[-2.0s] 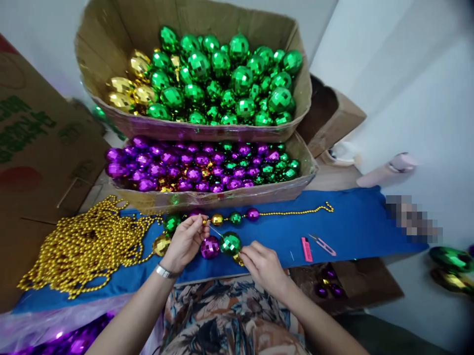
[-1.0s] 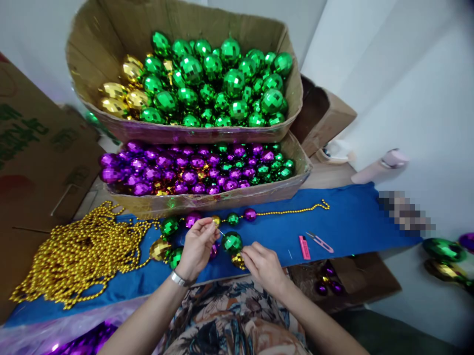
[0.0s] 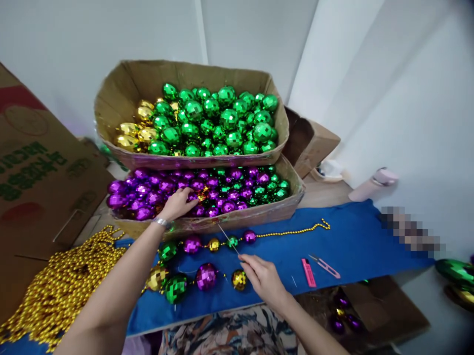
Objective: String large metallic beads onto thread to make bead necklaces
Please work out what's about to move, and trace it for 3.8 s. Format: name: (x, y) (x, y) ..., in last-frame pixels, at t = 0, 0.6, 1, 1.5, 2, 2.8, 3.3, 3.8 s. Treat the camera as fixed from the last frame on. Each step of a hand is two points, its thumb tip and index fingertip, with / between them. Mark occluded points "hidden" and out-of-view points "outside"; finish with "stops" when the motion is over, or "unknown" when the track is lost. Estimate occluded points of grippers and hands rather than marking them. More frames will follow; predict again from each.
large purple faceted bead: hidden (205, 225) (209, 231) (216, 245) (232, 261) (217, 276) (222, 273) (252, 261)
long threading needle: (230, 241) (223, 252) (227, 254) (230, 259) (221, 247) (200, 263) (207, 263) hidden
left hand: (199, 199)/(194, 191) (199, 222)/(201, 211) (212, 238)/(206, 218) (220, 252)/(207, 227) (154, 251)/(155, 248) (171, 252)/(174, 247) (194, 255)/(194, 250) (240, 254)/(241, 254)
right hand: (245, 265)/(237, 259) (242, 275)/(233, 270) (242, 274)/(233, 270) (241, 272)/(233, 268) (243, 276)/(237, 274) (233, 287)/(228, 289) (237, 285)/(233, 288) (262, 265)/(259, 272)

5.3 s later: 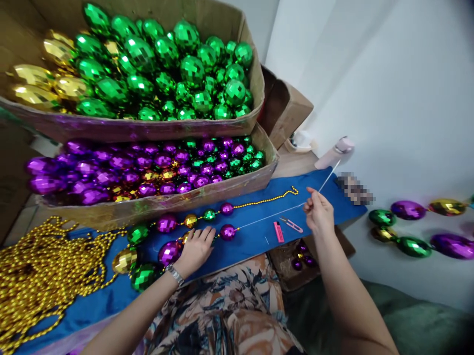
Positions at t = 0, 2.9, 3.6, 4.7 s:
necklace of large metallic beads with gold chain: (172, 240) (191, 229) (195, 226) (203, 222)
large purple faceted bead: (228, 233) (241, 218) (238, 221) (225, 230)
pink thread snips: (293, 225) hidden hidden (285, 210)
left hand: (210, 245)/(217, 231) (167, 217)/(164, 215) (242, 227)/(246, 226) (271, 208)/(273, 204)
right hand: (313, 191)/(309, 189) (283, 210)/(280, 207) (274, 194)/(271, 196) (277, 207)/(276, 209)

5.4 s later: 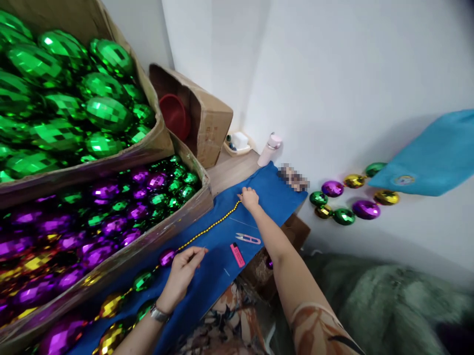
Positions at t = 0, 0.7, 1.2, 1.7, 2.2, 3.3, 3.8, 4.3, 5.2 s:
necklace of large metallic beads with gold chain: (126, 301) (82, 337) outside (76, 351) outside hidden outside outside outside
large purple faceted bead: (173, 288) (173, 288) (173, 288) (173, 288) (173, 288) (135, 307) hidden hidden hidden
large green faceted bead: (146, 312) (146, 312) (146, 312) (146, 312) (146, 312) (114, 345) hidden hidden hidden
left hand: (206, 251)/(207, 253) (165, 257)/(172, 254) (176, 281)/(186, 274) (168, 265)/(172, 278) (170, 280)/(171, 293) (106, 291)/(123, 291) (197, 297)/(195, 309) unknown
right hand: (239, 194)/(242, 192) (192, 256)/(174, 244) (133, 258)/(135, 255) (110, 295)/(115, 293) (169, 270)/(167, 269) unknown

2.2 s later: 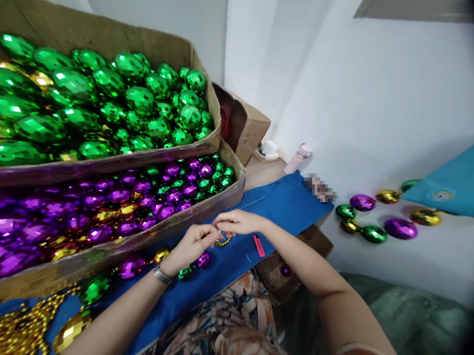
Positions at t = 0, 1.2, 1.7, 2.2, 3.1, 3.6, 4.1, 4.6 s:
necklace of large metallic beads with gold chain: (156, 262) (148, 293) (165, 279) (171, 285) (159, 278) (158, 274) (155, 276) (164, 272)
large purple faceted bead: (202, 259) (189, 251) hidden hidden hidden hidden hidden (200, 241)
left hand: (222, 232)/(219, 243) (232, 194)/(229, 203) (237, 252)/(233, 262) unknown

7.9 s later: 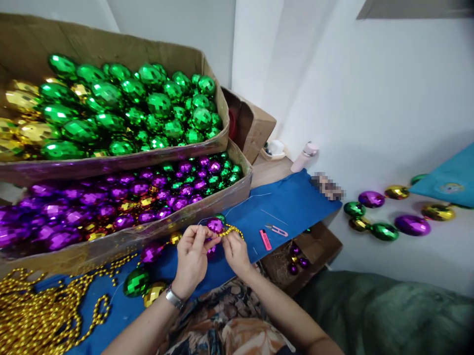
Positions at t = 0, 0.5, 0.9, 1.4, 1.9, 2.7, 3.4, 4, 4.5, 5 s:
left hand: (206, 229)/(207, 235) (218, 233)/(214, 244) (202, 223)/(203, 230) (212, 237)/(213, 244) (204, 234)/(205, 243) (203, 237)/(205, 234) (200, 238)/(201, 245) (181, 227)/(182, 237) (212, 232)/(217, 230) (202, 226)/(206, 228)
right hand: (224, 237)/(220, 244) (224, 228)/(221, 228) (226, 247)/(217, 237) (215, 235)/(211, 234) (225, 222)/(225, 226) (214, 226)/(213, 228) (217, 227)/(217, 232) (235, 220)/(236, 230) (214, 222)/(211, 224) (213, 228)/(210, 230)

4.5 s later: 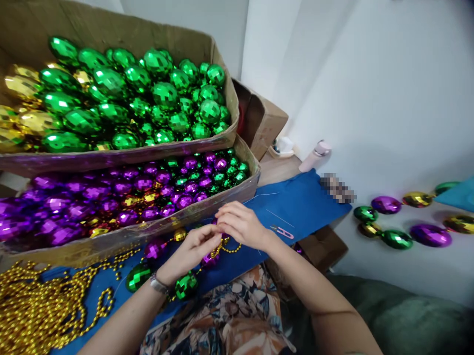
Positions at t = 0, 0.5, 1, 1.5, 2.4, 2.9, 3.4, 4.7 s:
necklace of large metallic beads with gold chain: (183, 258) (183, 259) (181, 260) (183, 261) (181, 263) (193, 257) (196, 254) (186, 255)
pink thread snips: (283, 232) (283, 232) (283, 232) (283, 232) (283, 232) (283, 232) (278, 229) (235, 240)
left hand: (218, 235)/(223, 233) (208, 228)/(212, 231) (211, 231)/(214, 235) (201, 230)/(200, 241) (209, 236)/(215, 227) (221, 251)/(228, 233) (218, 246)/(224, 229) (223, 248)/(229, 225)
right hand: (222, 225)/(217, 226) (219, 231)/(216, 232) (213, 231)/(208, 231) (247, 215)/(244, 219) (218, 234)/(220, 240) (244, 199)/(241, 205) (279, 233)/(278, 228) (235, 238)/(231, 245)

